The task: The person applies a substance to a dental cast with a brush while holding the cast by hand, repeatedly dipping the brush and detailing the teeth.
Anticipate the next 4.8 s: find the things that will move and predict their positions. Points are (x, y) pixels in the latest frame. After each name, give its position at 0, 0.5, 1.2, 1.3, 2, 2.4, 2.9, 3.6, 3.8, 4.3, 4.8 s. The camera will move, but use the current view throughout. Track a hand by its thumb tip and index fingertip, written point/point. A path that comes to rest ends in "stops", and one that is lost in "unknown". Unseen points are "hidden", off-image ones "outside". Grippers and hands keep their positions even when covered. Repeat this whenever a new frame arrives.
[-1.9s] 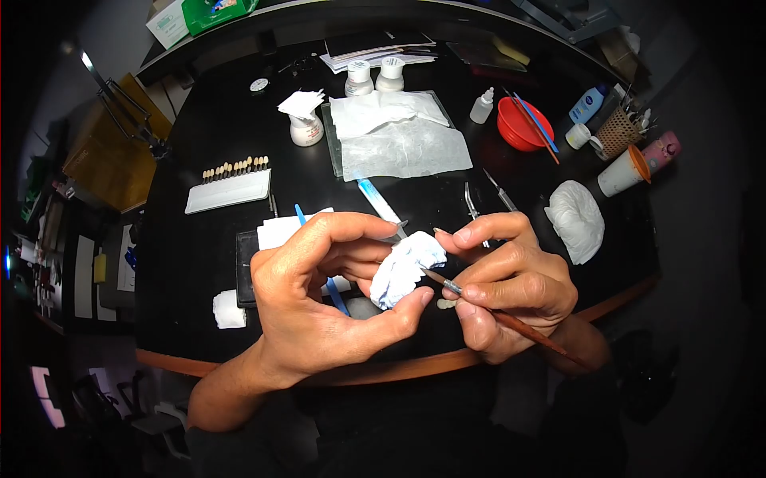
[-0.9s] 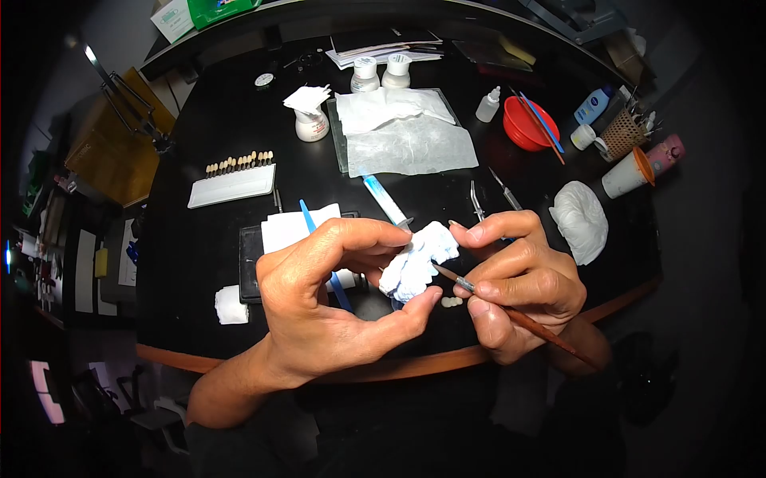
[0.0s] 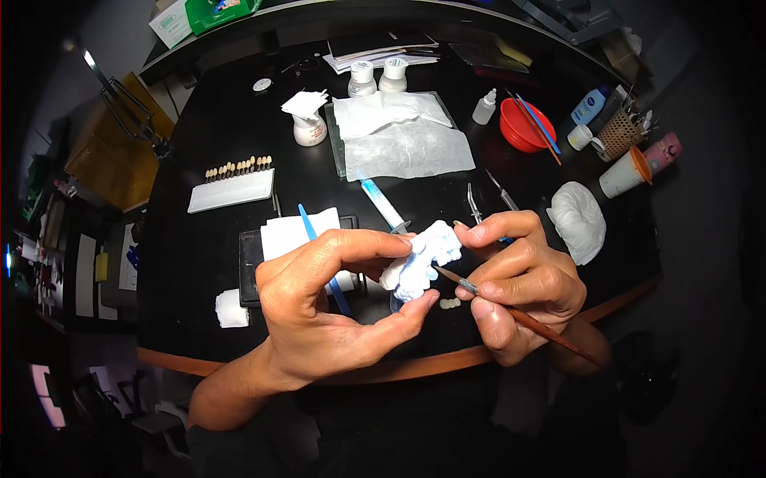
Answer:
wooden-handled brush: (516, 314) (516, 316) (517, 323) (517, 323) (515, 331) (508, 339) (504, 341) (527, 321) (558, 281) (542, 274) (541, 274)
left hand: (417, 302)/(396, 245) (418, 302)/(397, 244) (424, 307)/(400, 239) (423, 308)/(399, 240) (423, 308)/(398, 239) (423, 308)/(399, 240) (428, 302)/(401, 241) (430, 299)/(398, 233) (433, 299)/(398, 227) (439, 304)/(410, 234) (441, 305)/(406, 237)
right hand: (471, 299)/(478, 293) (482, 299)/(479, 291) (477, 302)/(479, 297) (473, 302)/(477, 300) (468, 311)/(474, 306) (463, 314)/(468, 312) (458, 316)/(465, 312) (493, 307)/(498, 307) (504, 282)/(508, 282) (487, 280)/(495, 282) (484, 278)/(493, 279)

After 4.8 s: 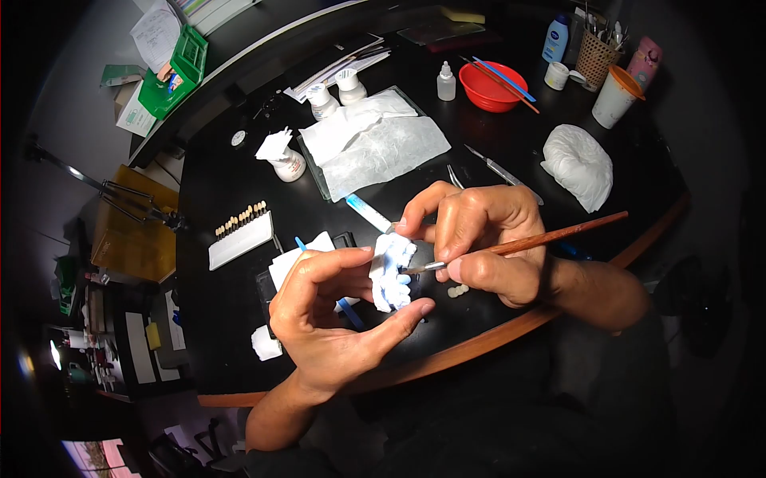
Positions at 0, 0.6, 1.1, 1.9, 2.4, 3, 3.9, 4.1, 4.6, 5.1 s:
wooden-handled brush: (517, 245) (498, 242) (502, 246) (506, 290) (501, 302) (496, 304) (505, 277) stops
right hand: (455, 265)/(462, 265) (444, 266)/(451, 260) (447, 266)/(452, 262) (454, 287)/(449, 285) (451, 295)/(442, 295) (447, 292)/(439, 295) (456, 278)/(450, 278) stops

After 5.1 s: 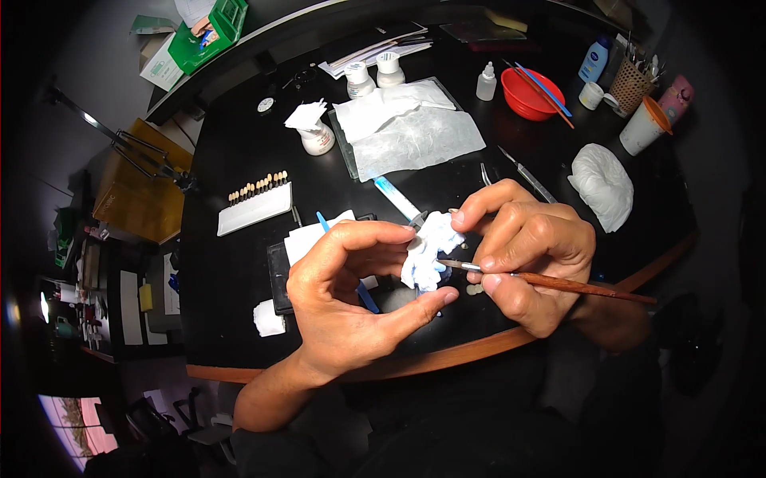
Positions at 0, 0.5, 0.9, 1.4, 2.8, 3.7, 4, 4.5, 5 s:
wooden-handled brush: (545, 281) (545, 282) (544, 286) (532, 298) (532, 319) stops
right hand: (492, 277)/(495, 276) (494, 280)/(496, 275) (494, 282)/(494, 277) (487, 285)/(489, 282) (486, 293)/(487, 293) (490, 292)/(485, 292) stops

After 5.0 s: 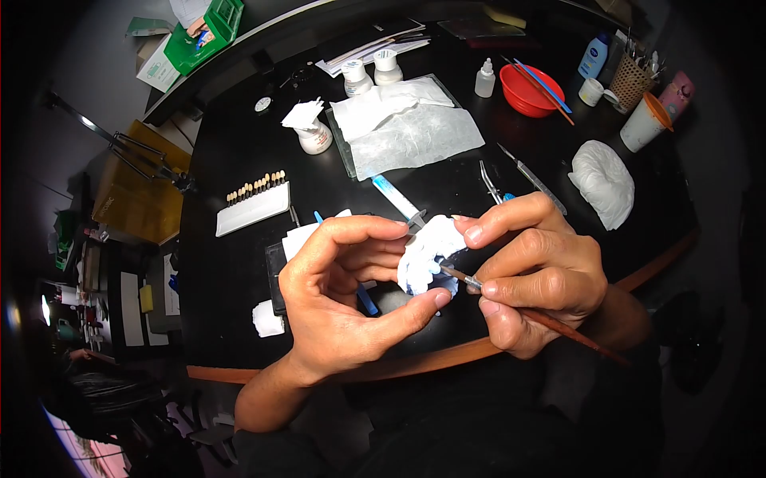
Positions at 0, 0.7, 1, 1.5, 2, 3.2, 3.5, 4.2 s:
left hand: (439, 296)/(400, 225) (435, 290)/(408, 232) stops

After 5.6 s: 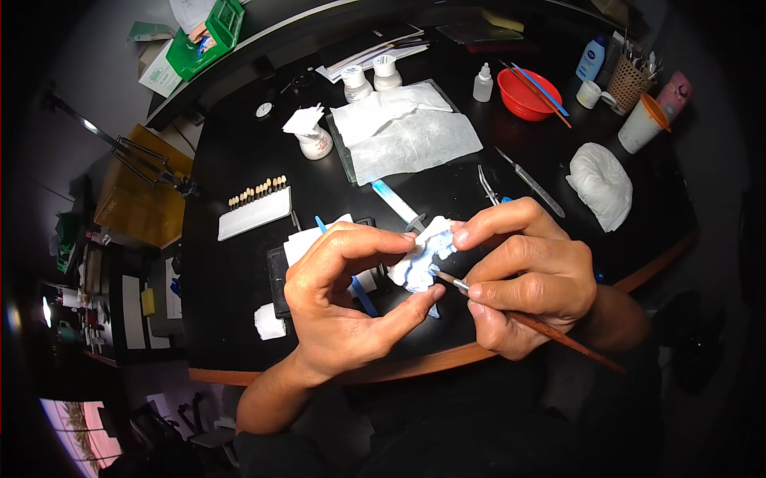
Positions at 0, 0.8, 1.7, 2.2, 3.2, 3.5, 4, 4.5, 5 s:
white dental cast: (424, 252) (425, 252) (426, 253) (425, 253) (422, 254) (420, 256) (434, 255) stops
wooden-handled brush: (528, 321) (531, 318) (532, 321) (532, 321) (525, 322) (524, 325) (541, 322) (545, 310) (545, 313)
left hand: (433, 291)/(408, 243) (435, 292)/(409, 243) (437, 292)/(408, 238) (436, 293)/(406, 239) (437, 295)/(408, 241) (438, 297)/(407, 242) stops
right hand: (481, 294)/(476, 293) (485, 290)/(482, 289) (483, 295)/(481, 293) (482, 295)/(481, 293) (479, 295)/(477, 296) (480, 299)/(476, 300) (498, 302)/(495, 301) (495, 300)/(495, 296) (492, 303)/(494, 296)

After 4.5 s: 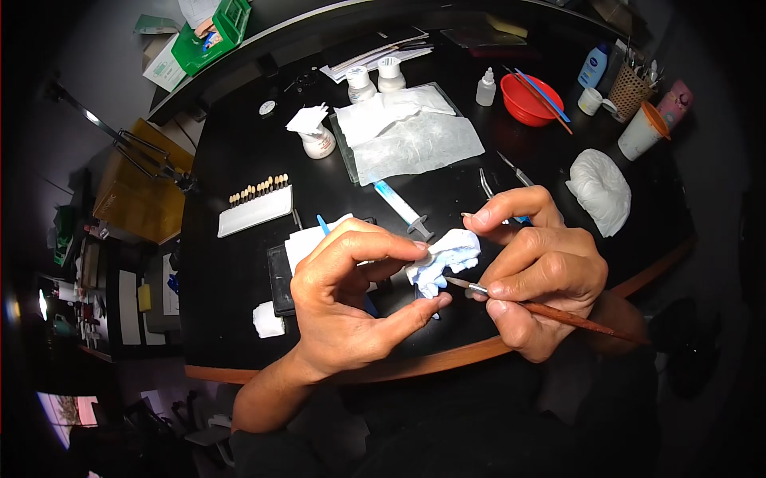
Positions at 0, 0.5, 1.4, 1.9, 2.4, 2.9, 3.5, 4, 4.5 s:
white dental cast: (440, 259) (441, 260) (436, 264) (436, 266) (432, 268) (431, 267) (430, 266) (429, 266) (412, 229)
wooden-handled brush: (546, 311) (546, 314) (543, 309) (541, 316) (540, 324) (538, 327) (538, 328) (540, 326) (573, 248)
left hand: (439, 308)/(415, 252) (441, 302)/(420, 251) (444, 304)/(420, 235) (446, 304)/(420, 237) (446, 305)/(418, 236) (447, 305)/(418, 236) (444, 307)/(416, 237) (446, 304)/(417, 238) (420, 262)/(389, 216)
right hand: (496, 300)/(497, 296) (494, 303)/(496, 297) (493, 294)/(494, 287) (493, 297)/(491, 293) (492, 301)/(489, 298) (490, 301)/(496, 303) (492, 307)/(487, 303) (493, 302)/(489, 301) (520, 205)/(534, 190)

